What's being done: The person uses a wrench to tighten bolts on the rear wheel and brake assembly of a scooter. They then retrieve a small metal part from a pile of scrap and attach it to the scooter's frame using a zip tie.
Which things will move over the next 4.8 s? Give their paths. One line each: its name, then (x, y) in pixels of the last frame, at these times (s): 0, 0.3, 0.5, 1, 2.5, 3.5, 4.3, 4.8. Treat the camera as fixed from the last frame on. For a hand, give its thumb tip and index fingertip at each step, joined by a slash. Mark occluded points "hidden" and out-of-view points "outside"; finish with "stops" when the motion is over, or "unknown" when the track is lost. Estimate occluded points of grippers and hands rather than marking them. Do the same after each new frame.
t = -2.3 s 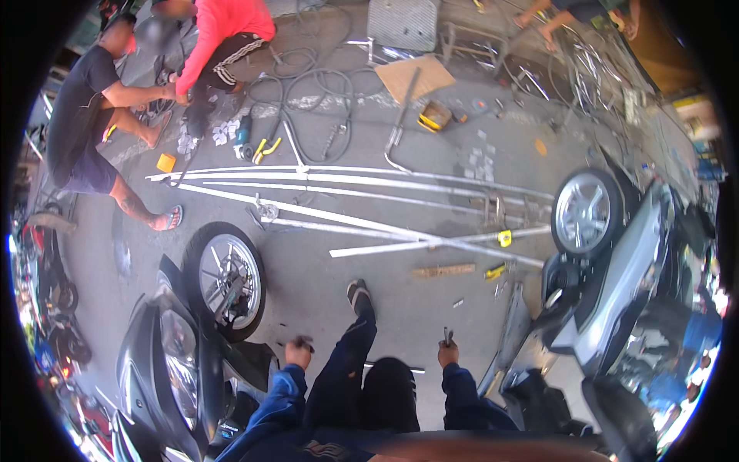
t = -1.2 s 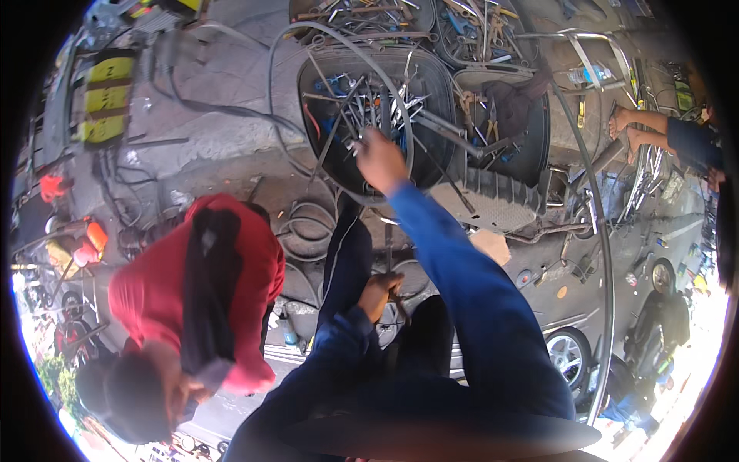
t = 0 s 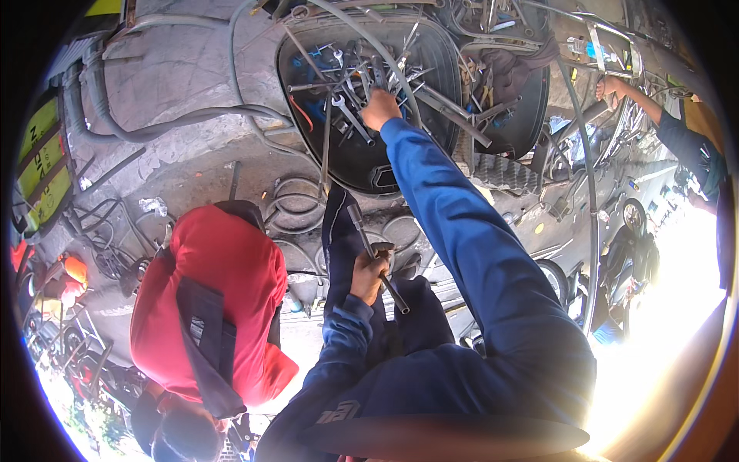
Y-shaped three-way socket wrench: (376, 261) (377, 261) (375, 258) (374, 260) (352, 262) (356, 253) (333, 253) (457, 286)
silver open-end spanner: (352, 119) (352, 119) (331, 97) (352, 118) hidden hidden hidden hidden
curved gray hose: (381, 49) (381, 49) (381, 49) (381, 49) (309, 86) (298, 85) stops
left hand: (385, 263)/(392, 247) (388, 267)/(395, 250) (385, 264)/(392, 249) (382, 262)/(385, 253) (358, 254)/(361, 254) (362, 243)/(364, 243) (338, 230)/(344, 234) (455, 279)/(449, 278)
right hand: (367, 106)/(369, 98) (352, 86)/(355, 83) (325, 101)/(330, 97) (337, 155)/(347, 131) (337, 128)/(333, 120) (316, 29)/(320, 20) (390, 234)/(389, 218) (458, 317)/(480, 287)

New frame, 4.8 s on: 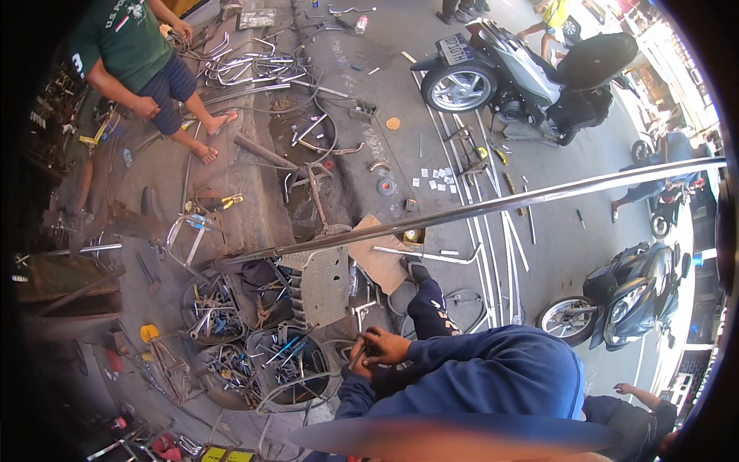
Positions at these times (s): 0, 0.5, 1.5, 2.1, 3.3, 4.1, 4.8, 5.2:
Y-shaped three-way socket wrench: (357, 352) (404, 318) (465, 152) (424, 25) (324, 4) (330, 18) outside outside
steel ring wrench: hidden hidden hidden hidden (337, 44) (320, 30) outside outside
left hand: (365, 339)/(373, 334) (407, 315)/(394, 323) (372, 159)/(365, 163) (346, 20)/(342, 24) (324, 7)/(324, 6) (331, 18)/(331, 19) outside outside
right hand: (367, 363)/(359, 333) (397, 333)/(399, 313) (463, 144)/(455, 155) (415, 24)/(418, 26) (342, 42)/(344, 44) (326, 27)/(327, 28) outside outside

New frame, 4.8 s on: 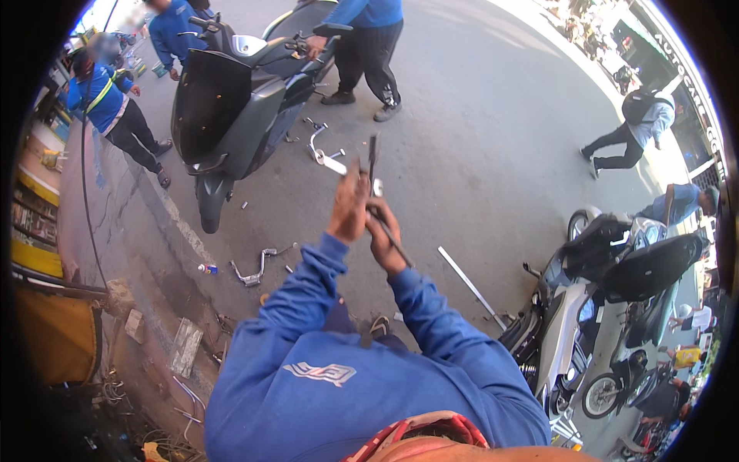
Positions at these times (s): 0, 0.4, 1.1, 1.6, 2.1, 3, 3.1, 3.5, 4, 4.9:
Y-shaped three-way socket wrench: (374, 208) (502, 156) (571, 197) (611, 190) (617, 229) (629, 302) stops
steel ring wrench: (375, 185) (476, 51) (554, 131) (595, 139) (628, 208) (637, 286) (637, 288) (636, 313) stops
left hand: (361, 177)/(359, 160) (470, 71)/(474, 68) (556, 128)/(552, 135) (598, 143)/(592, 142) (629, 208)/(626, 209) (639, 306)/(639, 307) stops
right hand: (365, 215)/(362, 204) (503, 151)/(492, 154) (571, 189)/(566, 198) (611, 184)/(607, 189) (619, 228)/(616, 230) (630, 302)/(629, 303) stops

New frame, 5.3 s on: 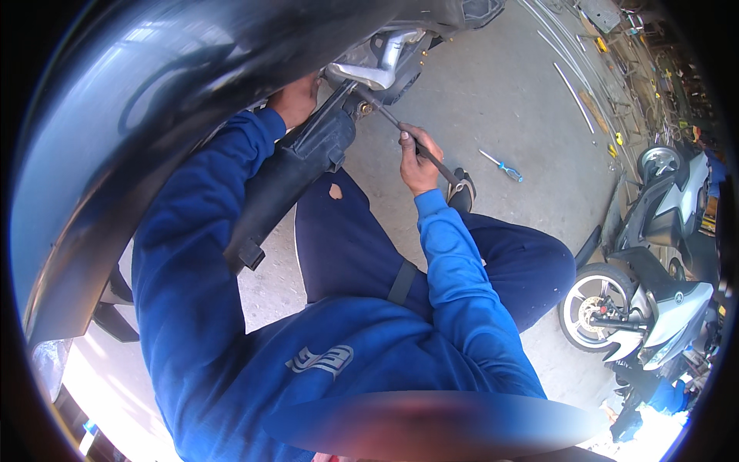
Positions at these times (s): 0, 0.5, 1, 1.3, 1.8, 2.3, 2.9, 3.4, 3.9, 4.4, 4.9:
Y-shaped three-way socket wrench: (408, 134) (405, 137) (414, 144) (401, 135) (402, 138) (378, 167) (397, 141) (410, 125) (413, 135) (419, 121) (419, 119)
steel ring wrench: (318, 76) (316, 82) (316, 77) (315, 75) (315, 80) (312, 83) (307, 82) (306, 90) (308, 81) (310, 72) (309, 72)
left hand: (318, 84)/(317, 72) (324, 77)/(321, 68) (324, 78)/(317, 78) (321, 77)/(315, 76) (322, 77)/(319, 73) (321, 78)/(314, 75) (319, 78)/(308, 79) (316, 84)/(307, 86) (312, 86)/(308, 76) (300, 87)/(298, 81) (302, 75)/(304, 72)
right hand: (404, 133)/(402, 126) (399, 133)/(396, 125) (407, 125)/(393, 122) (393, 133)/(392, 127) (387, 130)/(387, 117) (382, 139)/(360, 144) (384, 133)/(385, 118) (395, 116)/(390, 118) (401, 111)/(386, 117) (406, 103)/(398, 107) (405, 104)/(409, 111)

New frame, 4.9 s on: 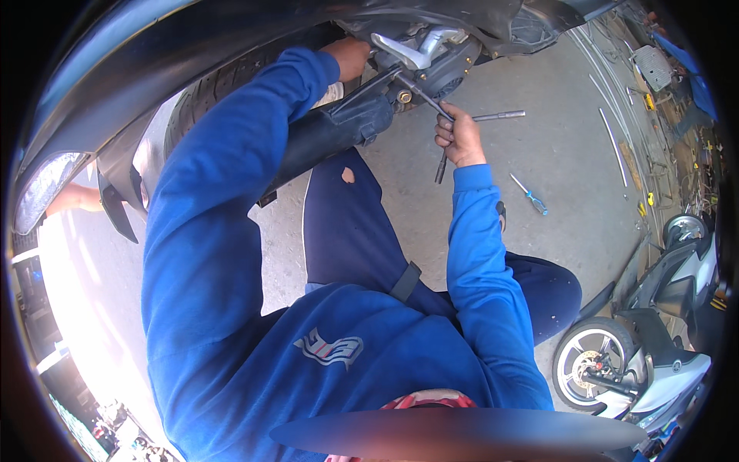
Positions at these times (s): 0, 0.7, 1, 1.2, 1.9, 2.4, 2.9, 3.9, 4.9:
Y-shaped three-way socket wrench: (454, 120) (460, 117) (458, 122) (441, 136) (448, 128) (447, 128) (440, 124) (440, 121) (451, 111)
steel ring wrench: (362, 58) (361, 58) (364, 59) (357, 67) (348, 70) (357, 58) (339, 61) (353, 71) (351, 58)
left hand: (356, 60)/(359, 58) (355, 66)/(351, 68) (367, 62)/(368, 52) (365, 69)/(363, 67) (343, 76)/(344, 68) (351, 62)/(348, 60) (351, 56)/(354, 57) (353, 77)/(356, 71) (366, 54)/(364, 58)
right hand: (443, 104)/(445, 111) (446, 102)/(438, 101) (445, 104)/(439, 106) (434, 115)/(435, 118) (438, 110)/(431, 107) (433, 112)/(427, 104) (428, 116)/(428, 104) (429, 114)/(428, 107) (436, 105)/(436, 101)

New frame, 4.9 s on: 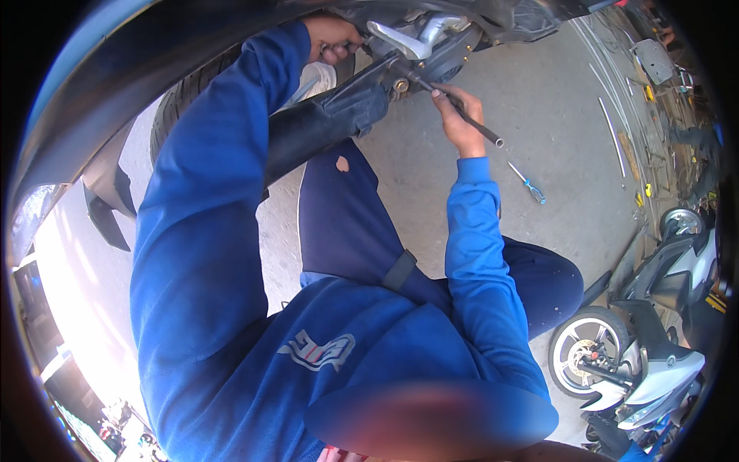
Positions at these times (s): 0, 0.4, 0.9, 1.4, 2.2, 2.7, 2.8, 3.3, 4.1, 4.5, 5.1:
Y-shaped three-way socket wrench: (450, 100) (449, 103) (443, 121) (450, 117) (457, 108) (463, 102) (463, 103) (437, 120) (441, 117) (443, 108) (441, 107)
steel ring wrench: (344, 45) (363, 45) (352, 46) (350, 54) (339, 41) (335, 43) (336, 41) (331, 38) (347, 58) (349, 55) (340, 48)
left hand: (360, 41)/(358, 45) (360, 53)/(360, 51) (350, 55)/(355, 47) (344, 65)/(349, 53) (348, 35)/(345, 43) (343, 40)/(345, 44) (346, 39)/(348, 43) (337, 32)/(343, 38) (355, 65)/(355, 50) (342, 70)/(342, 59) (330, 57)/(336, 45)
right hand: (434, 94)/(434, 89) (434, 96)/(432, 95) (432, 100)/(426, 103) (437, 94)/(430, 96) (441, 90)/(438, 92) (444, 88)/(441, 92) (443, 88)/(441, 91) (420, 108)/(427, 100) (421, 103)/(425, 97) (426, 100)/(431, 93) (427, 99)/(432, 91)

